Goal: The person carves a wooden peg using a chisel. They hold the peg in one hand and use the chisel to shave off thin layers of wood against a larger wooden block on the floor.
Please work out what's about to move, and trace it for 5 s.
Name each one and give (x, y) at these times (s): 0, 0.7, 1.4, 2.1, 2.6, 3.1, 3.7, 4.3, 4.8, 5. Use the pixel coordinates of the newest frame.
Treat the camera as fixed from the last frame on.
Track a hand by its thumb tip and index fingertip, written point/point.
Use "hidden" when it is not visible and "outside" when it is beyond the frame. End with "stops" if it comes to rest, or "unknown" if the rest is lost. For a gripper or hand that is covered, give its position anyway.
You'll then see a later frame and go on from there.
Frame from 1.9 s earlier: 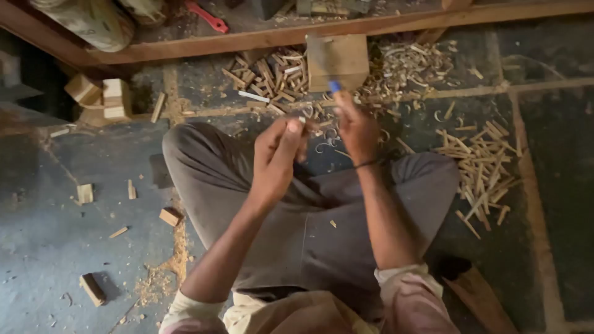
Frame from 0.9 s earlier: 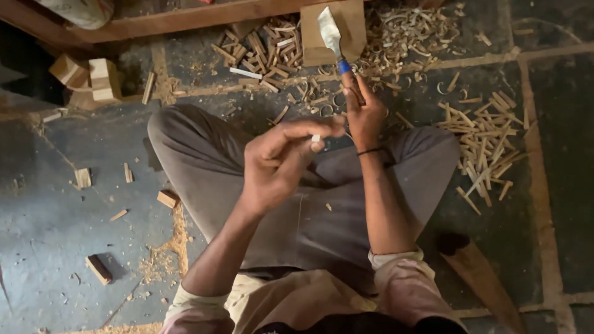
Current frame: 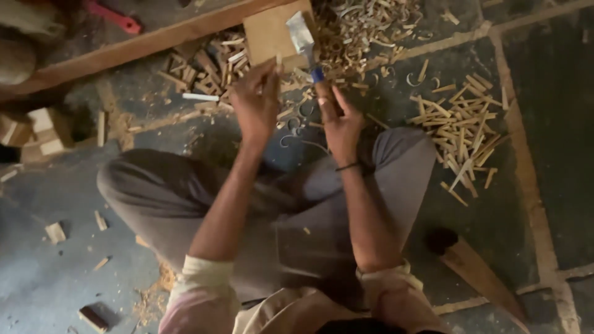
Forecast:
chisel with blue collar: (317, 74) (317, 75) (297, 110) (292, 70) (319, 88) (319, 99) (294, 109) (304, 67) (286, 80) (317, 65)
pale wooden peg: (278, 62) (274, 49) (278, 47) hidden hidden (276, 38) (285, 36) (280, 24) (261, 59) (257, 106)
left hand: (277, 70)/(274, 60) (267, 28)/(260, 31) (272, 23)/(249, 23) (288, 46)/(266, 51) (285, 46)/(276, 49) (276, 52)/(271, 56) (284, 45)/(245, 43) (273, 28)/(252, 27) (259, 66)/(258, 57) (255, 112)/(255, 104)
right hand: (322, 98)/(334, 84) (323, 99)/(334, 83) (305, 133)/(310, 116) (295, 92)/(300, 79) (322, 110)/(330, 95) (323, 121)/(330, 107) (297, 132)/(304, 117) (307, 91)/(317, 76) (295, 105)/(301, 83) (317, 89)/(323, 73)

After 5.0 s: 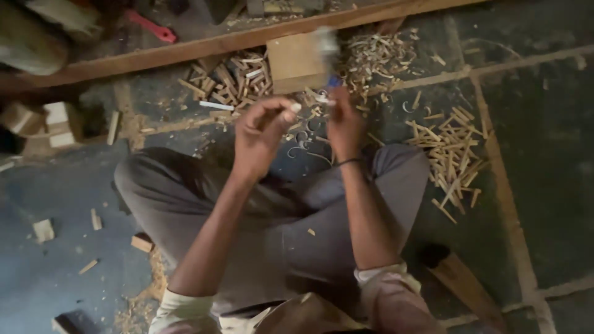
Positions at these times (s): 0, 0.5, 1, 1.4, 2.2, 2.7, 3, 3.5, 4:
chisel with blue collar: (333, 83) (330, 120) (319, 120) (311, 117) (336, 115) (343, 120) (317, 124) (313, 113) (316, 97)
pale wooden peg: (295, 109) (353, 141) (417, 150) (422, 156) (306, 59) (295, 56) (296, 56) (306, 66) hidden
left hand: (291, 114)/(291, 107) (347, 146)/(350, 134) (412, 155)/(409, 138) (414, 150)/(422, 146) (308, 69)/(305, 79) (296, 58)/(283, 62) (292, 53)/(275, 55) (300, 83)/(276, 75) (299, 85)/(279, 78)
right hand: (332, 104)/(338, 90) (334, 148)/(336, 135) (322, 143)/(330, 121) (310, 140)/(321, 122) (343, 137)/(346, 124) (347, 141)/(353, 127) (322, 144)/(326, 127) (316, 130)/(319, 115) (319, 108)/(322, 98)

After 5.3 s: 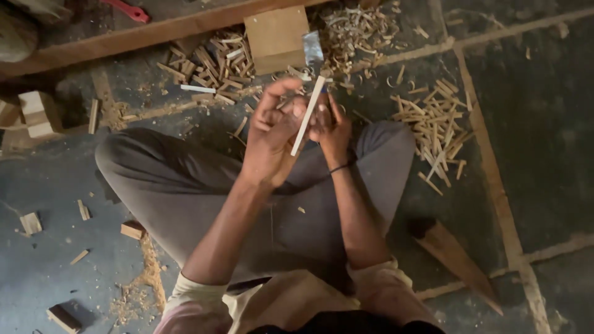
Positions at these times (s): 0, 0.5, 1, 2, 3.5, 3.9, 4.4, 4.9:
chisel with blue collar: (320, 85) (304, 86) (305, 91) (291, 96) (293, 82) stops
pale wooden peg: (308, 116) (364, 139) hidden hidden hidden hidden hidden hidden
left hand: (300, 112)/(299, 88) (329, 130)/(338, 120) (347, 128)/(348, 121) (329, 109)/(325, 107) (256, 78)/(256, 68) (218, 82)/(212, 70) (223, 90)/(212, 75) (228, 78)/(225, 72)
right hand: (321, 109)/(327, 94) (317, 112)/(313, 95) (301, 112)/(308, 96) (279, 124)/(299, 103) (292, 113)/(302, 92) stops

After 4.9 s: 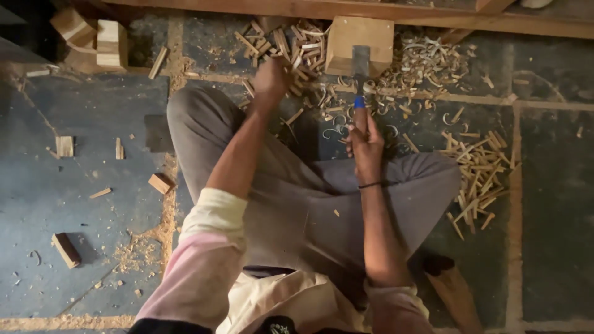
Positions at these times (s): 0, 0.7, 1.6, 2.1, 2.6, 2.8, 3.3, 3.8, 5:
chisel with blue collar: (359, 102) (366, 103) (377, 109) (365, 109) (358, 107) (360, 95) (359, 107) (404, 106) (363, 108)
whitish wooden peg: hidden (357, 53) (372, 27) (363, 28) stops
left hand: (290, 74)/(288, 68) (346, 63)/(338, 73) (360, 38)/(338, 36) (364, 49)/(331, 27) (350, 59)/(326, 47) (353, 64)/(326, 52) (357, 61)/(329, 55) (348, 56)/(334, 46) (356, 54)/(322, 46)
right hand: (350, 127)/(363, 109) (360, 129)/(370, 113) (371, 133)/(384, 115) (360, 129)/(370, 113) (354, 126)/(366, 110) (356, 115)/(368, 100) (354, 126)/(366, 109) (391, 126)/(411, 113) (361, 130)/(370, 114)

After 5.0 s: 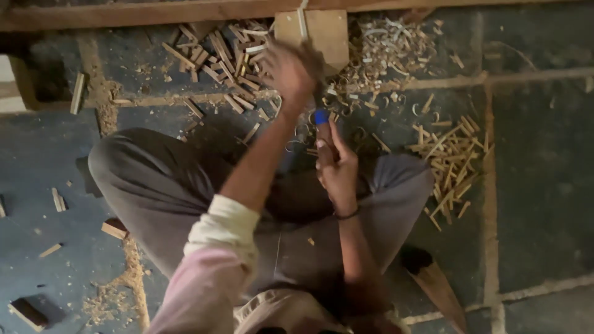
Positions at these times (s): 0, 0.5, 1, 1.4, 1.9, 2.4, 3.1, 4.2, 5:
chisel with blue collar: (320, 117) (314, 105) (312, 92) (359, 126) (335, 131) (317, 124) (310, 94) (313, 94) (330, 108)
whitish wooden peg: (303, 23) hidden hidden hidden (307, 47) hidden hidden hidden (330, 84)
right hand: (320, 144)/(329, 121) (315, 126)/(324, 107) (310, 121)/(320, 98) (348, 152)/(364, 133) (332, 159)/(344, 136) (314, 153)/(326, 128) (307, 125)/(318, 103) (312, 119)/(327, 99) (328, 142)/(345, 119)

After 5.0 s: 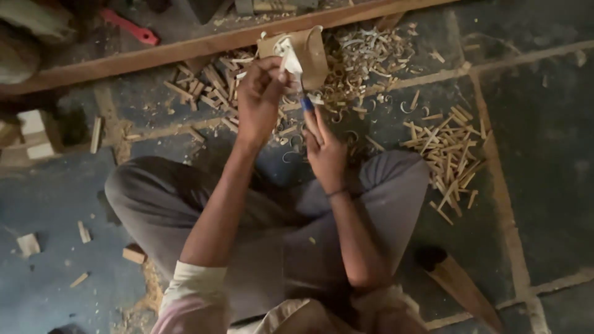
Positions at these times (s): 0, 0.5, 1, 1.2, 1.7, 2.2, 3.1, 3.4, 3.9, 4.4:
chisel with blue collar: (306, 103) (295, 104) (370, 101) (335, 122) (286, 119) (322, 119) (323, 114) (325, 117) stops
whitish wooden peg: (283, 67) (287, 111) (321, 120) (356, 125) (406, 118) (432, 158) stops
rough brown wooden stick: hidden hidden hidden hidden hidden hidden hidden (243, 106) (258, 121) (272, 120)
left hand: (282, 78)/(282, 68) (287, 117)/(288, 106) (316, 121)/(324, 109) (349, 124)/(356, 114) (400, 134)/(404, 123) (270, 114)/(269, 103) (231, 111)/(227, 116) (241, 108)/(239, 108) (260, 120)/(258, 117) (268, 125)/(262, 116)
right hand: (311, 133)/(321, 110) (299, 131)/(302, 118) (365, 119)/(375, 105) (338, 140)/(340, 125) (294, 149)/(299, 128) (324, 141)/(331, 127) (323, 138)/(330, 120) (325, 139)/(333, 122) (323, 142)/(331, 126) (323, 142)/(333, 127)

